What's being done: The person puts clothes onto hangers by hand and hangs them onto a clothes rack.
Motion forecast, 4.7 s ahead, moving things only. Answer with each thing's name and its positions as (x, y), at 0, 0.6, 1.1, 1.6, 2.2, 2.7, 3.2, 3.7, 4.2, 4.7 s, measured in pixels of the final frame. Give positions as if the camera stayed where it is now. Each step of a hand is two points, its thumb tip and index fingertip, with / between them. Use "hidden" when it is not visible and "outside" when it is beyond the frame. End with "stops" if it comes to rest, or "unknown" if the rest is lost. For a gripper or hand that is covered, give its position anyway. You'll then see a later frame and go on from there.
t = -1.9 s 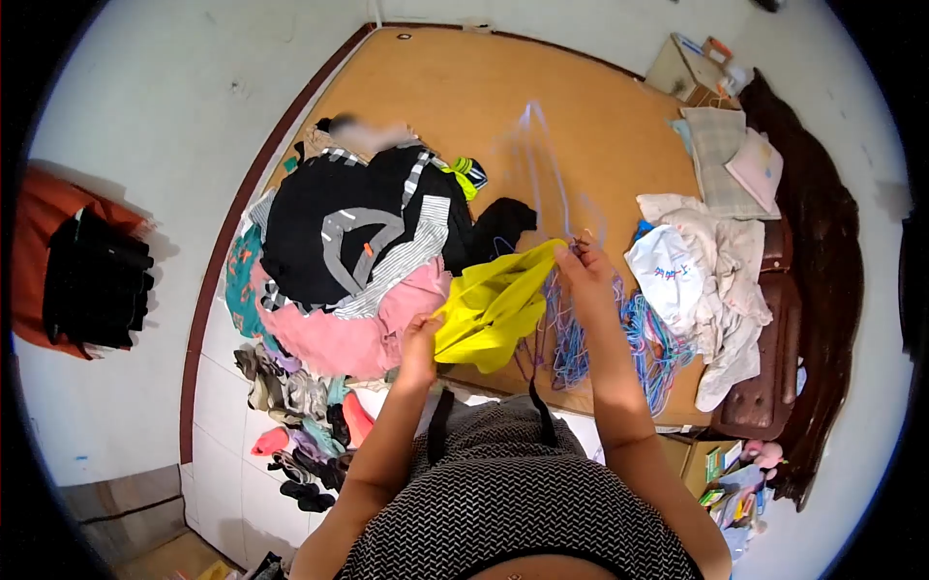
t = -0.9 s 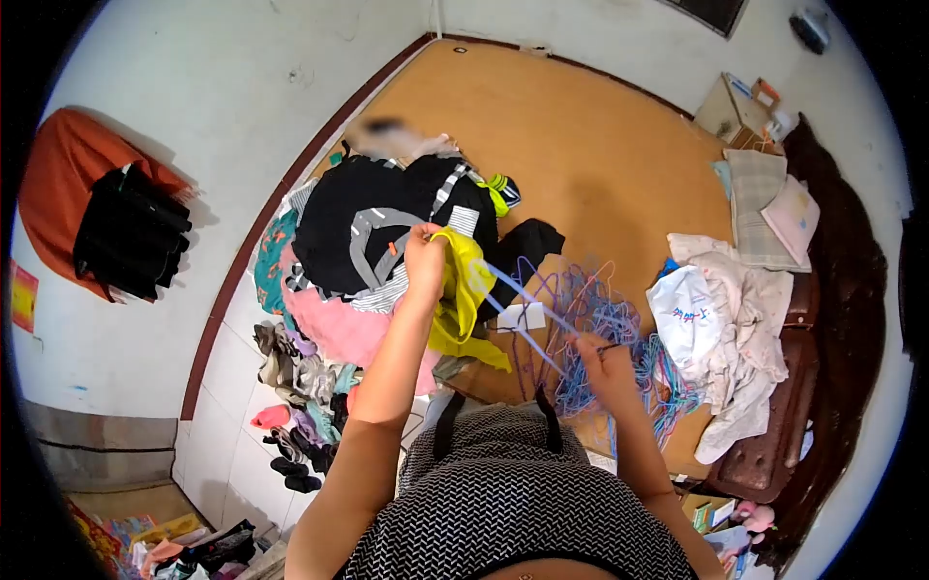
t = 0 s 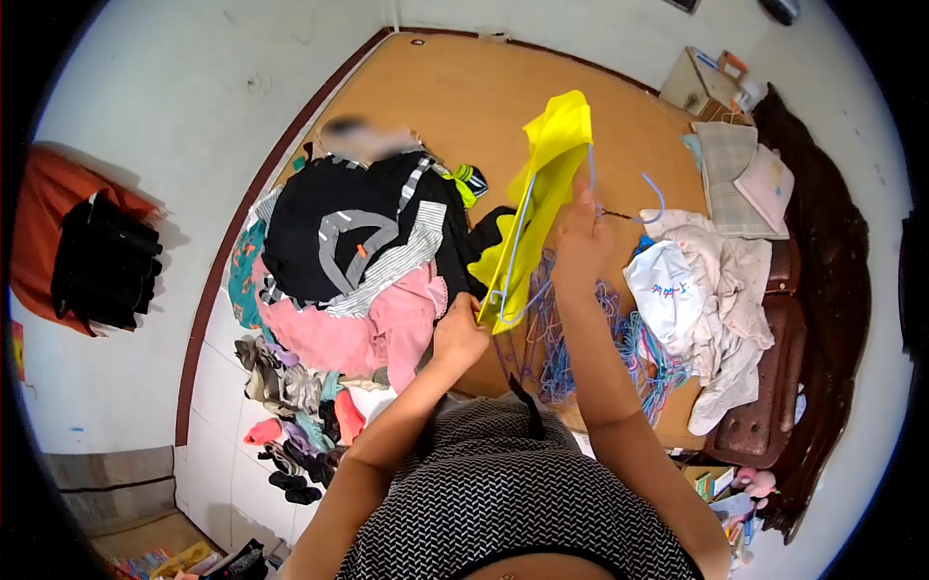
yellow long-sleeved shirt: (534, 210) (540, 253) (553, 328) (568, 208) (498, 176) stops
pale blue hanger: (552, 217) (592, 232) (580, 284) (617, 141) (502, 222) (499, 241) stops
black top with grey collar: (341, 225) (341, 225) (341, 225) (341, 225) (346, 210) (349, 201) (435, 253) (500, 246) (502, 271) (527, 268)
bright blue hanger: hidden hidden hidden hidden hidden hidden hidden (607, 328) (641, 291) (567, 295)
left hand: (479, 320)/(472, 306) (505, 342)/(499, 330) (457, 274)/(427, 231) (408, 303)/(402, 299) (372, 227)/(379, 211) (352, 207)/(343, 202) (421, 226)/(424, 223) (488, 235)/(502, 225) (502, 210)/(497, 205) (549, 227)/(552, 212)
right hand: (584, 198)/(570, 188) (580, 218)/(572, 233) (596, 279)/(586, 289) (611, 136)/(613, 135) (507, 228)/(502, 218) (550, 319)/(551, 322) (579, 350)/(584, 354) (608, 329)/(612, 324) (647, 336)/(648, 315) (584, 320)/(582, 299)

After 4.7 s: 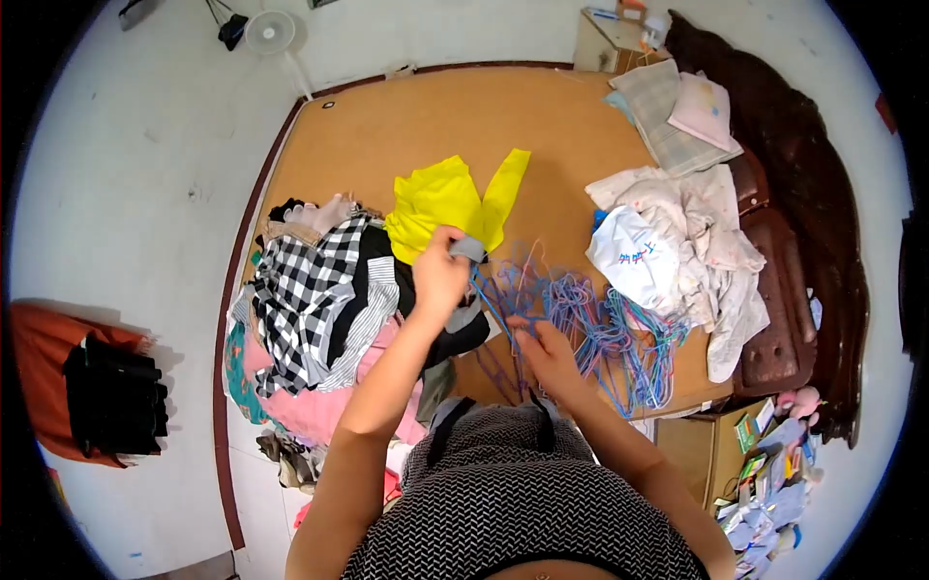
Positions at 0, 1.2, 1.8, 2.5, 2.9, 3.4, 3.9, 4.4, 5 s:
black top with grey collar: (462, 297) (461, 218) (500, 254) (459, 297) (437, 154) (412, 202) (458, 201) stops
bright blue hanger: (504, 312) (544, 249) (544, 238) (554, 271) (461, 114) (459, 266) (458, 275) stops
black and white checkered hooded shirt: (308, 297) (308, 297) (308, 297) (308, 297) (308, 297) (309, 285) (309, 276) (361, 305) (431, 326)
medium blue hanger: hidden hidden hidden hidden hidden hidden hidden (607, 336) (578, 299)
left hand: (460, 254)/(458, 238) (438, 309)/(424, 286) (485, 331)/(472, 312) (412, 343)/(401, 338) (368, 368)/(362, 361) (328, 304)/(325, 287) (339, 295)/(333, 286) (369, 310)/(365, 303) (398, 287)/(395, 287)
right hand: (520, 333)/(513, 313) (521, 229)/(502, 227) (536, 224)/(530, 220) (538, 242)/(537, 247) (445, 113)/(443, 109) (479, 282)/(467, 267) (581, 372)/(585, 370) (597, 344)/(604, 344) (585, 326)/(592, 314)

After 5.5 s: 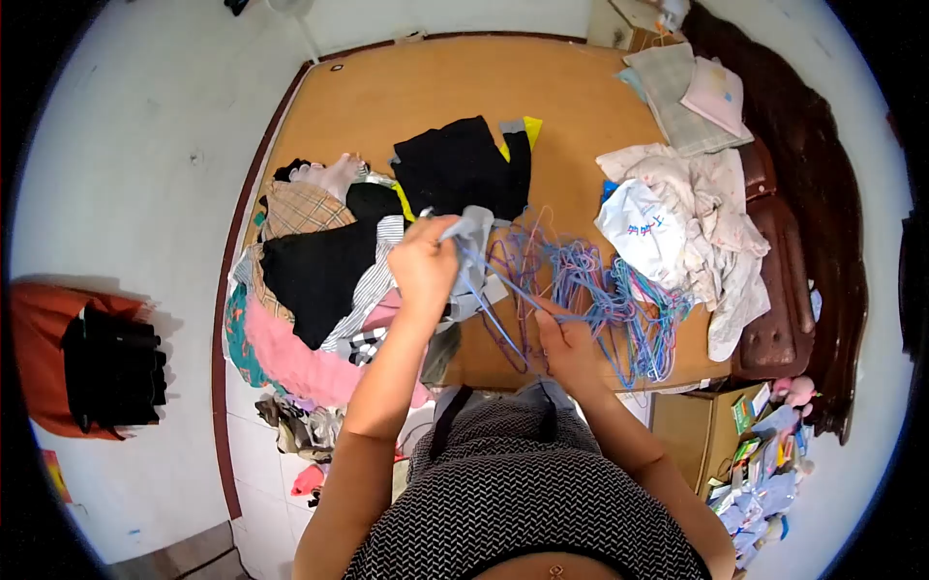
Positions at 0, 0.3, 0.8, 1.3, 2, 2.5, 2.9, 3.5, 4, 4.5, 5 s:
yellow long-sleeved shirt: (399, 199) (399, 199) (399, 199) (399, 199) (399, 199) (399, 199) (399, 199) (399, 199) (399, 199) (377, 161) (458, 423)
pale blue hanger: hidden hidden hidden hidden hidden hidden hidden hidden hidden (348, 138) (360, 452)
black top with grey collar: (464, 171) (464, 171) (464, 171) (464, 171) (464, 171) (464, 171) (464, 171) (464, 171) (464, 171) (357, 137) (411, 418)
bright blue hanger: (466, 239) (466, 239) (466, 239) (466, 239) (466, 239) (466, 239) (466, 239) (466, 239) (466, 239) (369, 134) (395, 388)
black and white checkered hooded shirt: (462, 268) (449, 251) (431, 214) (477, 159) (516, 236) (527, 256) (534, 251) (452, 139) (464, 171) (453, 115) (365, 350)
medium blue hanger: (525, 297) (501, 295) (544, 271) (565, 181) (568, 165) (583, 210) (552, 162) (465, 199) (470, 239) (394, 132) (374, 349)
left hand: (440, 234)/(451, 219) (413, 223)/(424, 199) (393, 242)/(392, 204) (450, 287)/(433, 276) (464, 286)/(414, 257) (447, 290)/(436, 278) (456, 353)/(455, 346) (420, 326)/(417, 320) (419, 346)/(416, 338) (395, 342)/(393, 331) (347, 475)/(330, 466)
right hand: (538, 317)/(532, 308) (506, 298)/(499, 293) (537, 267)/(521, 249) (558, 168)/(532, 159) (549, 175)/(542, 173) (577, 224)/(574, 227) (546, 168)/(562, 169) (477, 203)/(470, 200) (479, 233)/(475, 228) (408, 134)/(404, 127) (424, 380)/(427, 372)

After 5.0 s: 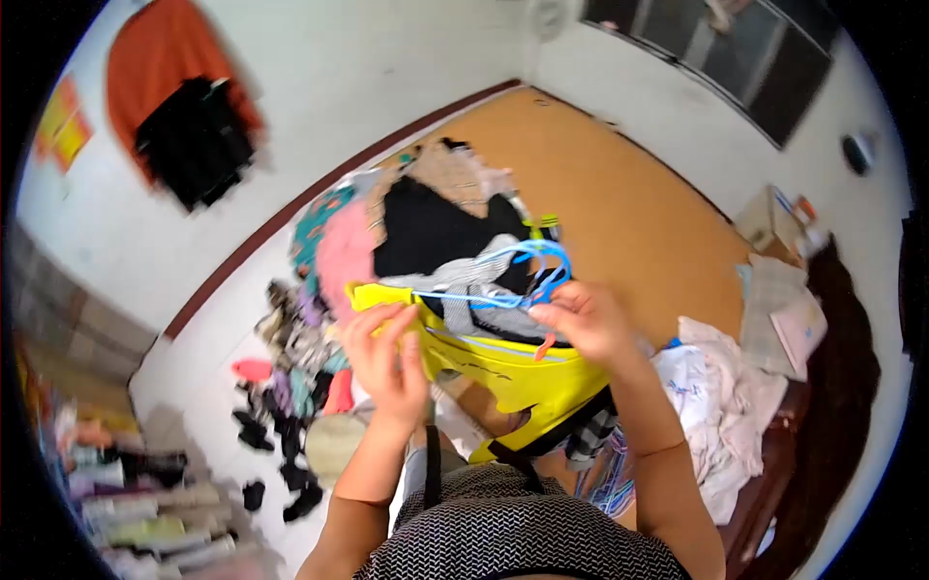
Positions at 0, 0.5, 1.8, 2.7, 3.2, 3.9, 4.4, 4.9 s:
yellow long-sleeved shirt: (501, 380) outside hidden hidden hidden hidden hidden hidden
pale blue hanger: (486, 300) outside hidden hidden hidden hidden hidden hidden
black top with grey collar: (515, 322) outside hidden hidden hidden hidden hidden hidden
bright blue hanger: (534, 287) (272, 573) hidden hidden hidden hidden hidden hidden
black and white checkered hooded shirt: (486, 275) (265, 562) hidden hidden hidden hidden hidden hidden
medium blue hanger: (530, 261) (269, 572) hidden hidden hidden hidden hidden hidden
left hand: (411, 333)/(409, 313) outside/(288, 578) unknown
right hand: (534, 312)/(533, 313) outside unknown

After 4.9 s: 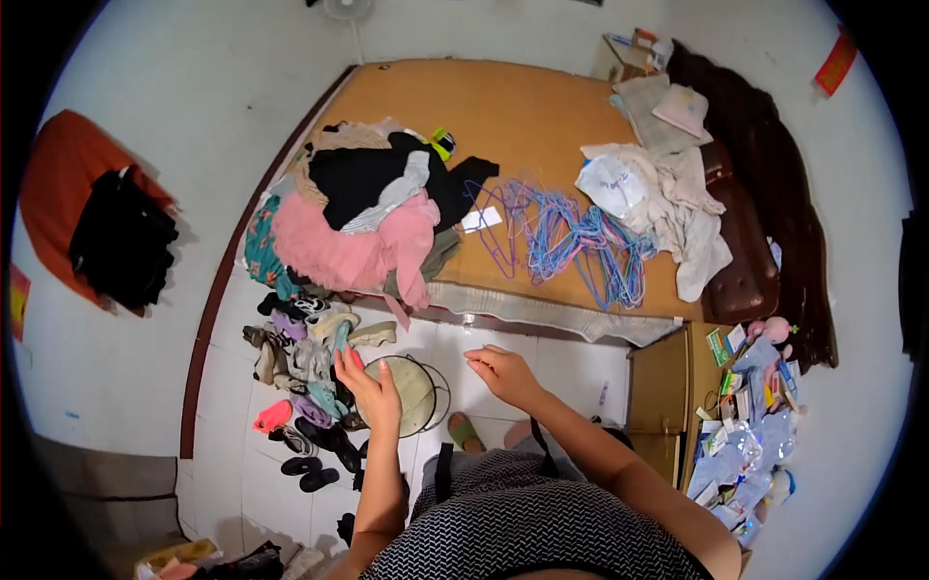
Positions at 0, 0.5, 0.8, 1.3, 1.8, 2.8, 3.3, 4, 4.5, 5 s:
black top: (356, 178) (356, 178) (356, 178) (356, 178) (358, 174) (355, 197) (400, 187) (430, 168) (434, 173) (440, 148)
purple hanger: (496, 229) (496, 229) (496, 229) (496, 229) (496, 229) (458, 166) (466, 182) stops
left hand: (383, 363)/(347, 347) (406, 272)/(382, 256) (446, 241)/(438, 237) (429, 231)/(427, 228) (374, 197)/(371, 185) (355, 215)/(347, 225) (372, 150)/(373, 161) (416, 129)/(417, 139) (423, 136)/(425, 144) (426, 115)/(431, 120)
right hand: (476, 366)/(471, 358) (504, 264)/(502, 261) (517, 253)/(516, 255) (544, 232)/(545, 229) (505, 247)/(507, 245) (465, 185)/(467, 184) (513, 234)/(518, 232) (528, 230)/(532, 231) (564, 231)/(564, 239) (564, 221)/(561, 222)

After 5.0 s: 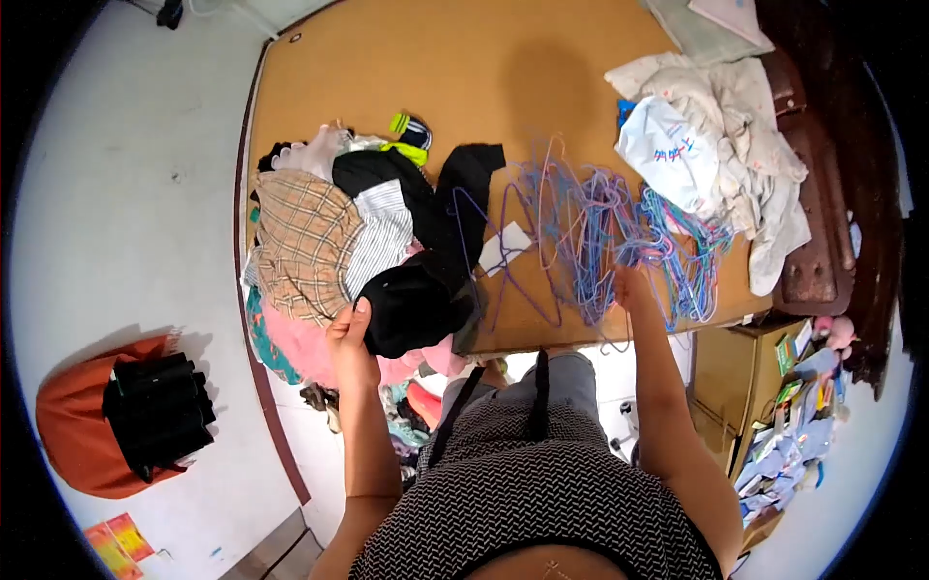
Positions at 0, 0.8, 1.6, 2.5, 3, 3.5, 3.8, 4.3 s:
black top: (415, 307) (387, 341) (370, 387) (377, 353) (349, 328) (356, 258) (389, 251) (439, 279)
lavender blue hanger: (633, 261) (506, 245) (405, 304) (438, 257) (421, 337) (424, 214) (439, 179) (451, 209)
left hand: (362, 303)/(376, 301) (346, 296)/(359, 295) (373, 320)/(368, 304) (346, 280)/(345, 275) (336, 281)/(319, 275) (406, 310)/(386, 299) (444, 326)/(421, 307) (463, 311)/(423, 285)
right hand: (622, 262)/(617, 263) (569, 254)/(558, 248) (388, 336)/(391, 311) (512, 288)/(517, 302) (454, 360)/(444, 337) (432, 221)/(413, 192) (433, 179)/(423, 157) (461, 213)/(452, 205)

